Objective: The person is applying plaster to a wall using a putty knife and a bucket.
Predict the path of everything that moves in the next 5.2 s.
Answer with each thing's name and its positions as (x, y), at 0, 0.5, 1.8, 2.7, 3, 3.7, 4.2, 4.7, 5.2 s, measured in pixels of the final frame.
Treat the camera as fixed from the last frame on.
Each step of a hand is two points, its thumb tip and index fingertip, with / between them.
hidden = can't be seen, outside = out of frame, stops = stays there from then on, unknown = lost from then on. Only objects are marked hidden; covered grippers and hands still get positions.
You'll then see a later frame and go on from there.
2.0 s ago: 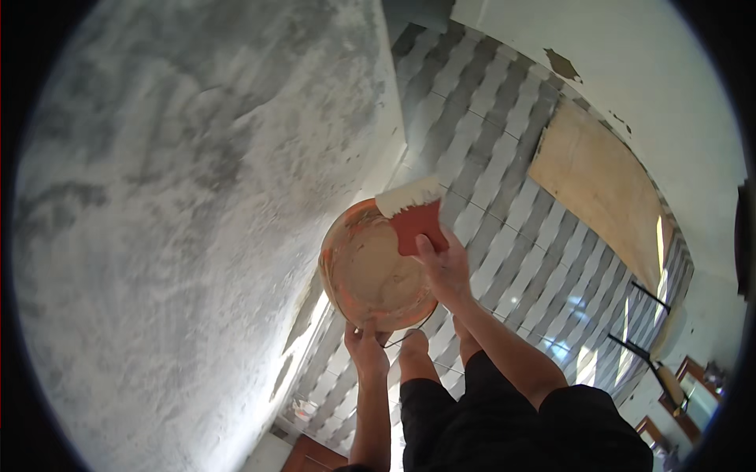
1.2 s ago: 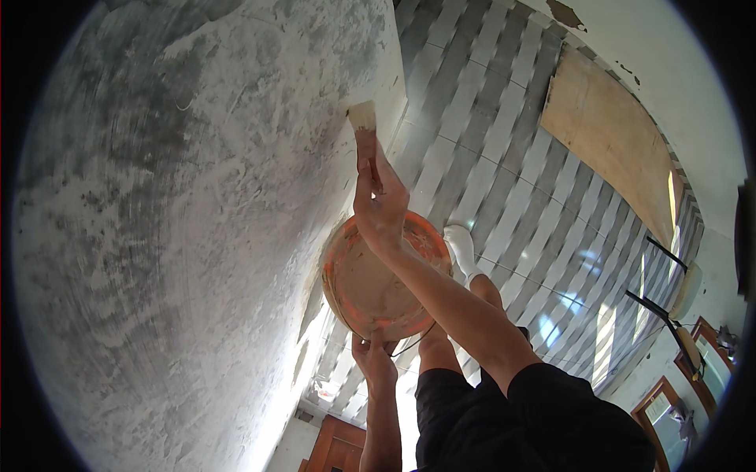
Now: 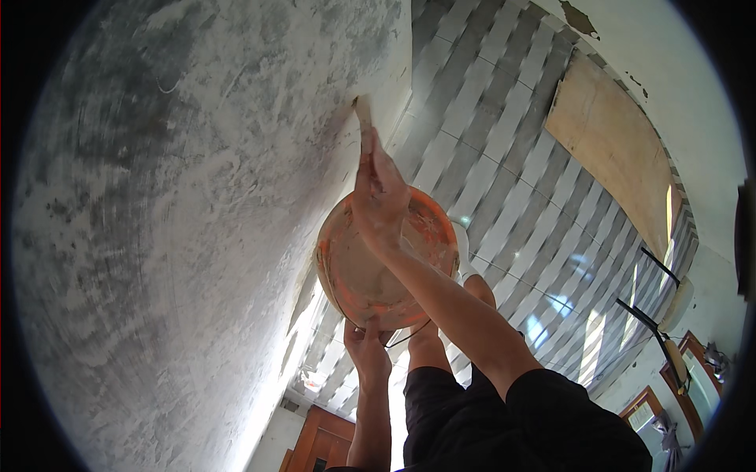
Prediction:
orange plaster bucket: (385, 260) (402, 246) (402, 252) (399, 255) (409, 252) (403, 256) (407, 244) (402, 228) (412, 201)
red putty knife: (366, 127) (365, 127) (359, 119) (360, 139) (363, 128) (391, 120) (396, 122) (422, 138) (464, 149)
left hand: (375, 314)/(369, 302) (375, 308)/(366, 295) (374, 311)/(367, 300) (377, 313)/(370, 300) (380, 306)/(375, 297) (376, 311)/(370, 299) (380, 297)/(375, 288) (390, 269)/(386, 264) (400, 233)/(392, 229)
right hand: (368, 162)/(378, 130) (362, 163)/(373, 132) (358, 157)/(374, 124) (363, 176)/(374, 142) (362, 159)/(375, 127) (406, 130)/(402, 117) (408, 132)/(403, 120) (429, 160)/(426, 147) (474, 163)/(476, 152)

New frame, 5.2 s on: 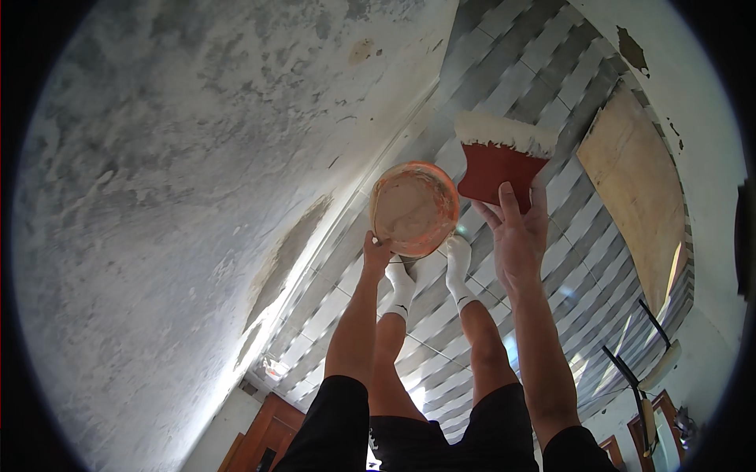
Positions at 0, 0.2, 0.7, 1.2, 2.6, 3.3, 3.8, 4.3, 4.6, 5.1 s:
red putty knife: (502, 159) (477, 157) (438, 145) (398, 97) (377, 102) (408, 72) (396, 76) (390, 88) (386, 90) (376, 98)
left hand: (392, 239)/(383, 233) (398, 233)/(389, 229) (377, 251)/(364, 237) (329, 312)/(330, 300) (332, 335)/(335, 326) (346, 333)/(349, 325) (349, 330)/(350, 320) (349, 328)/(351, 320) (346, 324)/(348, 314) (342, 327)/(343, 317)
right hand: (513, 181)/(515, 167) (489, 179)/(489, 160) (434, 176)/(439, 158) (387, 150)/(407, 116) (365, 156)/(386, 126) (437, 80)/(422, 66) (424, 81)/(409, 66) (408, 97)/(396, 82) (402, 100)/(391, 88) (396, 110)/(385, 95)

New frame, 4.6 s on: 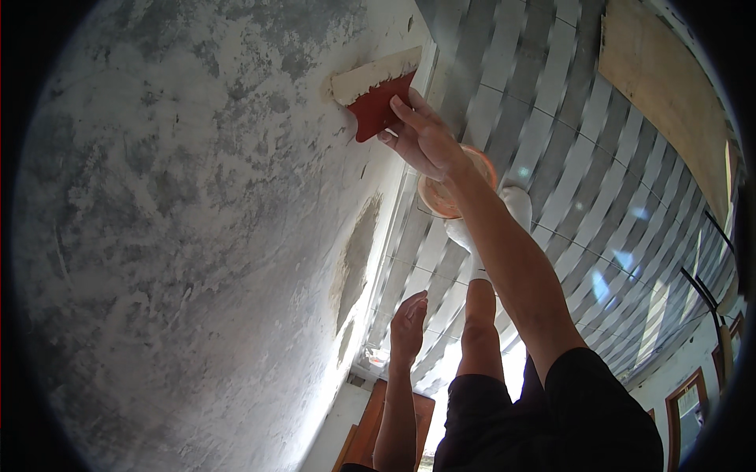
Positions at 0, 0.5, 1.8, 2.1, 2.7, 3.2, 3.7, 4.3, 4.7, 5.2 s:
red putty knife: (378, 93) (372, 104) (375, 104) (408, 102) (391, 99) (386, 96) (391, 94) (387, 99) stops
left hand: (422, 304)/(423, 294) (420, 308)/(420, 298) (416, 306)/(418, 296) (420, 306)/(421, 295) (421, 303)/(421, 294) (408, 296)/(410, 285) (283, 396)/(279, 369) (259, 281)/(258, 272) (258, 276)/(254, 267) (264, 271)/(261, 269)
right hand: (396, 98)/(382, 88) (394, 108)/(380, 96) (393, 110)/(381, 101) (417, 110)/(406, 99) (408, 106)/(397, 95) (403, 104)/(393, 95) (408, 102)/(398, 93) (407, 107)/(395, 98) stops

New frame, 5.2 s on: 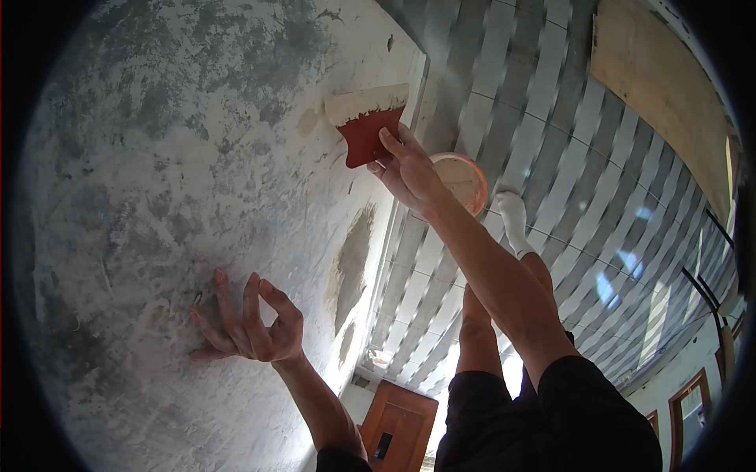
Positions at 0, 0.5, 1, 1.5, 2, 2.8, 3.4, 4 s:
red putty knife: (367, 122) (361, 130) (407, 72) (380, 50) (373, 53) (373, 52) (365, 53) (374, 57)
right hand: (385, 128)/(377, 120) (381, 135)/(370, 128) (428, 82)/(420, 76) (396, 56)/(385, 48) (391, 58)/(378, 48) (393, 57)/(380, 49) (382, 58)/(373, 50) (394, 64)/(380, 56)

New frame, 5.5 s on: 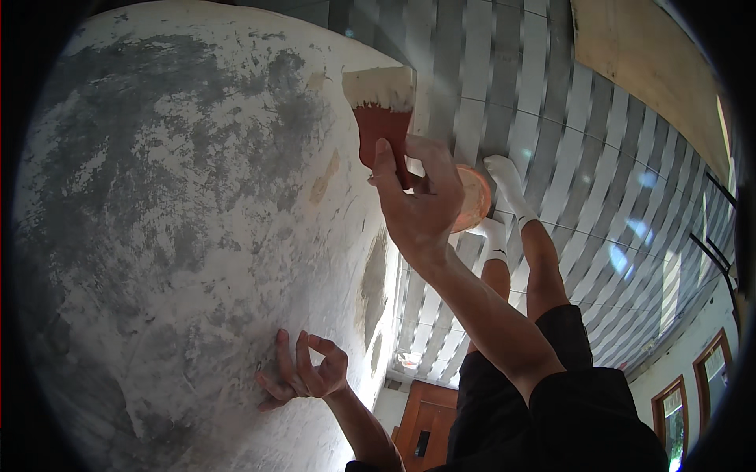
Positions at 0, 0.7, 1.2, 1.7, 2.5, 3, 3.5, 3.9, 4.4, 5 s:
red putty knife: (382, 118) (339, 109) (336, 114) (334, 111) (331, 107) (350, 108) (341, 109) (342, 116) (442, 128) (432, 117)
left hand: (304, 335)/(303, 335) (304, 334)/(302, 334) (305, 334)/(302, 334) (305, 334)/(301, 334) (302, 333)/(299, 333) (304, 333)/(301, 332) (302, 334)/(300, 333) (303, 334)/(300, 333) (311, 347)/(312, 345) (434, 247)/(414, 246)
right hand: (382, 151)/(392, 139) (341, 145)/(348, 129) (337, 148)/(344, 134) (334, 148)/(341, 133) (333, 143)/(340, 132) (342, 140)/(355, 135) (335, 141)/(348, 136) (335, 146)/(345, 137) (433, 146)/(444, 141) (442, 126)/(440, 117)

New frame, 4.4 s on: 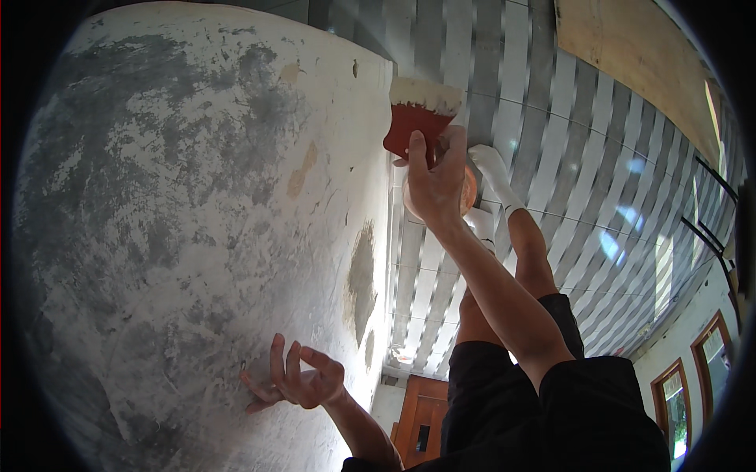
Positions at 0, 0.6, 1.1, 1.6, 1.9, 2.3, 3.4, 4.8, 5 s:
orange plaster bucket: (442, 191) (442, 191) (437, 191) (440, 183) (442, 172) (442, 178) (444, 172) (451, 175) (450, 175)
red putty knife: (421, 117) (412, 108) (423, 101) (469, 151) (456, 168) (461, 175) (455, 174) (442, 194) (449, 190)
left hand: (298, 345)/(298, 343) (421, 240)/(401, 240) (417, 203)/(396, 215) (430, 202)/(427, 203) (426, 215)/(427, 211) (426, 229)/(424, 222) stops
right hand: (413, 135)/(424, 131) (422, 116)/(420, 107) (431, 110)/(428, 101) (480, 159)/(482, 159) (472, 175)/(471, 168) (463, 191)/(451, 182) (460, 170)/(451, 161) (451, 196)/(451, 190) (458, 185)/(460, 179)

